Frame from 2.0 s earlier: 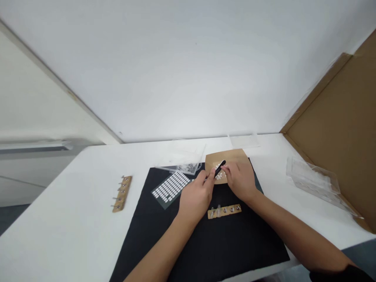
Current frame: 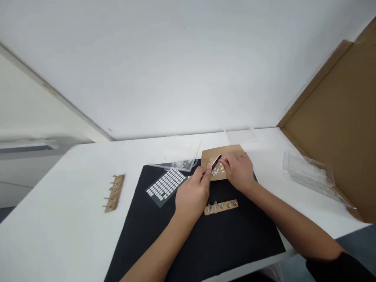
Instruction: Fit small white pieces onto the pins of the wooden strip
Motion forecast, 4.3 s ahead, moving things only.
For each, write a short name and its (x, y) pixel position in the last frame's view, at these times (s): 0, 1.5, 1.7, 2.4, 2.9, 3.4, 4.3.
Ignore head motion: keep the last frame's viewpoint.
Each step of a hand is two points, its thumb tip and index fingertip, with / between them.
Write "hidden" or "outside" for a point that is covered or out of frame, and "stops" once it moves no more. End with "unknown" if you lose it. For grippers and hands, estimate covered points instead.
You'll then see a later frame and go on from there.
black nail file: (213, 164) (213, 167) (214, 165) (180, 176) (172, 183) stops
small clear nail tip: (219, 161) (216, 166) (215, 166) (224, 187) (219, 195) (223, 199) (226, 204)
left hand: (205, 177)/(211, 165) (206, 177)/(211, 165) (206, 176)/(210, 164) (179, 181)/(176, 176) (218, 197)/(220, 201) (223, 200)/(222, 205) (228, 203)/(223, 206)
right hand: (219, 161)/(223, 166) (218, 162)/(221, 168) (216, 165)/(220, 170) (225, 188)/(232, 191) (224, 196)/(233, 203) (223, 204)/(229, 208) (221, 217)/(229, 203)

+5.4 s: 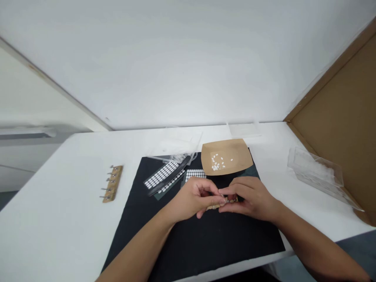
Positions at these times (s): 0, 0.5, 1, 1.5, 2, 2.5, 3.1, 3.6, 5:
black nail file: (170, 176) (170, 176) (170, 176) (170, 176) (176, 170) (181, 165) (170, 152) (160, 149) (162, 149)
left hand: (228, 201)/(220, 202) (212, 188)/(207, 191) (218, 197)/(214, 196) (218, 194)/(213, 195) (186, 161)/(184, 166) (185, 168)/(178, 167) (175, 153)/(170, 151) (164, 150)/(160, 146) (164, 149)/(163, 148)
right hand: (221, 211)/(220, 194) (221, 215)/(223, 198) (219, 212)/(224, 198) (220, 213)/(225, 197) (220, 205)/(223, 203) (224, 187)/(224, 187) (198, 184)/(196, 182) (183, 193)/(183, 187) (185, 194)/(187, 184)

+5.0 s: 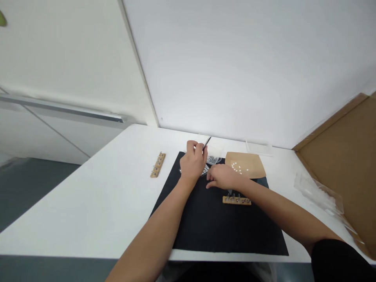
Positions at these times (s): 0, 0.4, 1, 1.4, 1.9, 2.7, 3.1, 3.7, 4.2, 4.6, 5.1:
black nail file: (204, 146) (212, 149) (227, 160) (227, 158) (231, 162) (241, 170) (241, 166) stops
small clear nail tip: hidden hidden (243, 171) (249, 167) (243, 175) (247, 166) (245, 164) (243, 164) (240, 167) (243, 162) (239, 167)
left hand: (205, 147)/(202, 147) (205, 152)/(210, 150) (224, 163)/(226, 160) (223, 163)/(226, 160) (226, 166)/(228, 163) (240, 171)/(242, 168) (239, 170)/(240, 166) stops
right hand: (207, 188)/(209, 180) (212, 178)/(209, 182) (244, 170)/(244, 171) (250, 168)/(248, 169) (245, 176)/(244, 178) (248, 165)/(247, 169) (247, 163)/(245, 170) (246, 162)/(245, 168) (243, 162)/(243, 169) stops

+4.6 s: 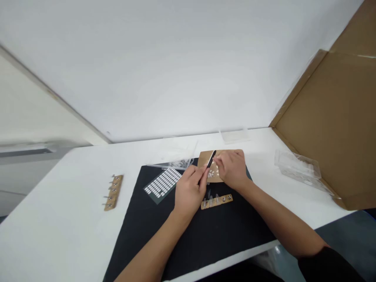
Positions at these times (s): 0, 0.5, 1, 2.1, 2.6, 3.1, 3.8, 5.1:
black nail file: (209, 165) (208, 167) (200, 165) (174, 166) (170, 179) stops
small clear nail tip: (214, 160) (210, 167) (217, 160) (212, 176) hidden hidden hidden hidden
left hand: (207, 171)/(209, 169) (207, 171)/(209, 168) (199, 169)/(198, 163) (197, 173)/(201, 171) (208, 184)/(213, 184) (213, 189)/(215, 190) (221, 206)/(226, 205) (209, 190)/(215, 179)
right hand: (215, 159)/(218, 165) (212, 161)/(217, 167) (218, 159)/(221, 164) (214, 183)/(219, 182) (226, 209)/(222, 194) (226, 208)/(224, 194) (222, 200)/(219, 193) (220, 199)/(227, 183)

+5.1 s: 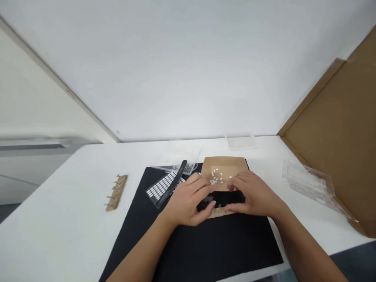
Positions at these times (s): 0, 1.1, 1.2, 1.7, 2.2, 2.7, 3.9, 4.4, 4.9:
black nail file: (173, 184) (181, 170) (180, 170) (176, 175) (177, 165) (180, 170) (174, 169) (186, 183) (197, 193)
small clear nail tip: hidden hidden hidden hidden hidden hidden hidden (204, 178) (216, 187)
left hand: (212, 199)/(220, 188) (183, 173)/(183, 166) (183, 173)/(183, 166) (178, 172)/(181, 164) (177, 168)/(178, 161) (182, 170)/(182, 166) (183, 166)/(182, 168) (203, 176)/(201, 177) (214, 187)/(215, 179)
right hand: (224, 210)/(231, 193) (228, 190)/(230, 186) (228, 189)/(230, 186) (229, 189)/(230, 186) (229, 188)/(230, 187) (228, 188)/(230, 186) (229, 186)/(228, 185) (219, 194)/(220, 191) (214, 195)/(215, 187)

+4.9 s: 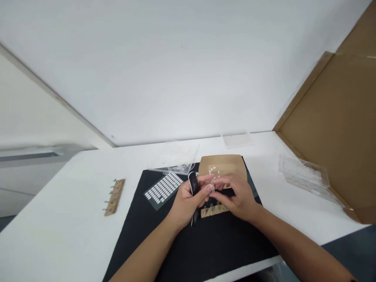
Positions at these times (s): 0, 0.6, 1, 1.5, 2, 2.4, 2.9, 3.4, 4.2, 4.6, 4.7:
black nail file: (194, 192) (191, 189) (191, 190) (192, 194) (191, 193) (176, 180) (171, 170) (199, 175) (205, 176) (211, 178) (212, 178)
small clear nail tip: (213, 185) (214, 185) (215, 186) (216, 188) (215, 188) (220, 182) (222, 178) (220, 177) (222, 176) stops
left hand: (211, 185)/(212, 177) (214, 187)/(211, 186) (214, 189)/(212, 191) (214, 192)/(210, 198) (215, 191)/(208, 198) (196, 172)/(194, 175) (176, 165)/(173, 163) (195, 175)/(196, 177) (204, 180)/(209, 171) (206, 185)/(214, 171) (206, 185)/(214, 171)
right hand: (211, 193)/(212, 185) (220, 186)/(216, 186) (220, 184)/(220, 184) (222, 186)/(220, 188) (218, 190)/(216, 189) (222, 182)/(220, 182) (224, 179)/(222, 179) (223, 178)/(222, 178) (225, 176)/(225, 176) stops

